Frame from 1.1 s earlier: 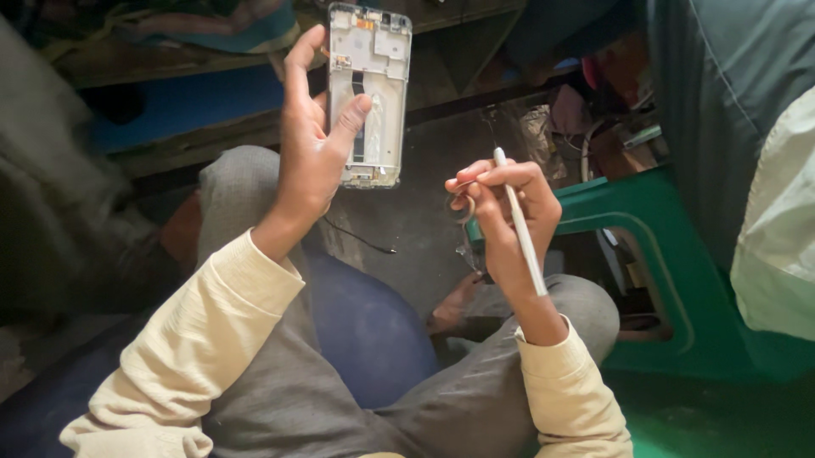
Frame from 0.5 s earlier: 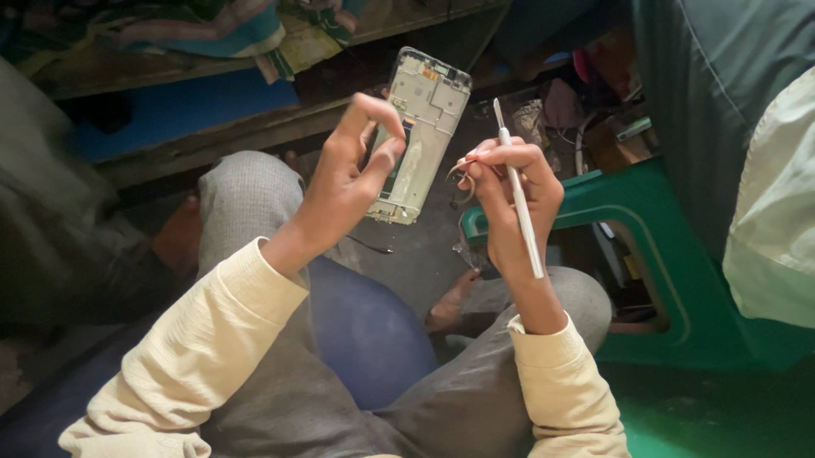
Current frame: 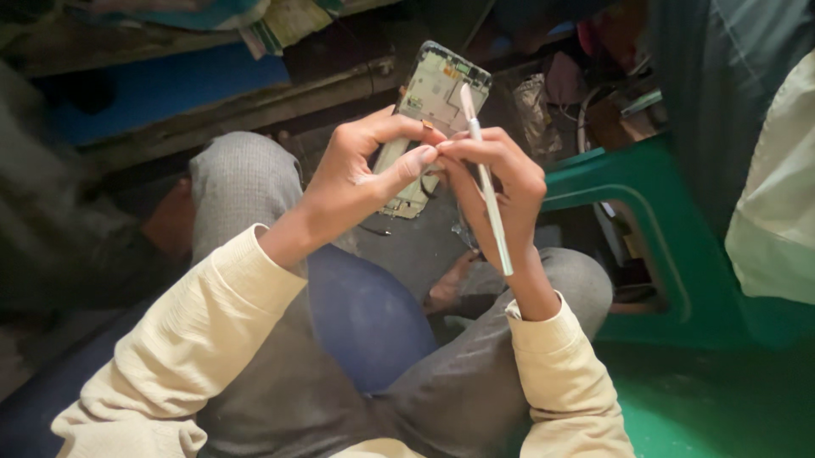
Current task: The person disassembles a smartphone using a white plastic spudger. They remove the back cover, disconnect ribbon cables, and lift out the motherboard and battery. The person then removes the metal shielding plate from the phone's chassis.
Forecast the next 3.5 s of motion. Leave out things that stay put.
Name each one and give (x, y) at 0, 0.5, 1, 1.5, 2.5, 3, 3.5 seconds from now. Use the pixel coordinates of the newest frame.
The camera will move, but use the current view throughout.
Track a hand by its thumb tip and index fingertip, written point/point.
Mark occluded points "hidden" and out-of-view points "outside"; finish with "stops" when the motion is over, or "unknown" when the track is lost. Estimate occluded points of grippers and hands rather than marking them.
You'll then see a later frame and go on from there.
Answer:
opened smartphone chassis: (429, 127) (410, 98) (395, 88) (347, 71) (370, 79) (377, 87) (378, 87)
slim white pry tool: (486, 181) (492, 180) (493, 177) (483, 187) (421, 226) (429, 205) (467, 169)
black ribbon cable with orange ends: (432, 159) (425, 133) (421, 111) (359, 74) (382, 94) (385, 89) (388, 88)
left hand: (428, 157)/(434, 141) (418, 133)/(415, 121) (404, 111)/(400, 101) (359, 74)/(360, 76) (381, 93)/(378, 90) (384, 90)/(382, 88) (386, 85)/(383, 90)
right hand: (445, 155)/(451, 146) (436, 157)/(456, 141) (432, 167)/(467, 140) (441, 155)/(453, 155) (403, 188)/(400, 169) (412, 169)/(413, 161) (431, 156)/(431, 156)

